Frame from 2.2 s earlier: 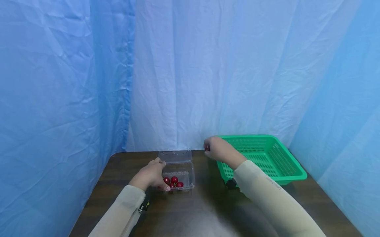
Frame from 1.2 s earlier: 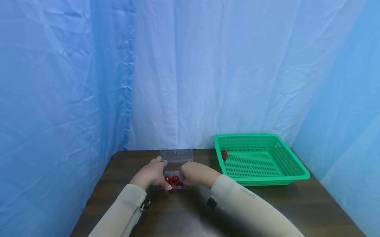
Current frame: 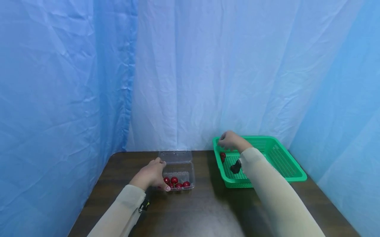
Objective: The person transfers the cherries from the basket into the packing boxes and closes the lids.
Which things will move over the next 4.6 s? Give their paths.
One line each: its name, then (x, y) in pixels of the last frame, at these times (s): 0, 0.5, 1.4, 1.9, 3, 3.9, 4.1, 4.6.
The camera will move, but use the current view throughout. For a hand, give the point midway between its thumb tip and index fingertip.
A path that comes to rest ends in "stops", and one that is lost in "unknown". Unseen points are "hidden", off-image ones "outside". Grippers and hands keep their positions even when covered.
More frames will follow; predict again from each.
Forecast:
red cherry: (223, 155) (223, 155) hidden hidden (177, 167) (170, 175) stops
right hand: (218, 145) (218, 149) (217, 155) (224, 147) (174, 168) (166, 174) (173, 169) (194, 147)

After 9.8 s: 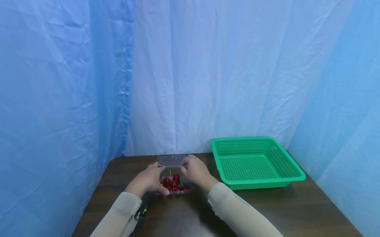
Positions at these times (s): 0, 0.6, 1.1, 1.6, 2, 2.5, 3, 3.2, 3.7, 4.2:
left hand: (166, 178) (155, 168) (156, 169) (156, 170) (156, 167) (155, 159) (154, 160) (155, 163) (155, 173) (155, 171)
right hand: (180, 167) (191, 161) (188, 164) (188, 164) (188, 164) (189, 162) (191, 159) (191, 160) (191, 168) (189, 170)

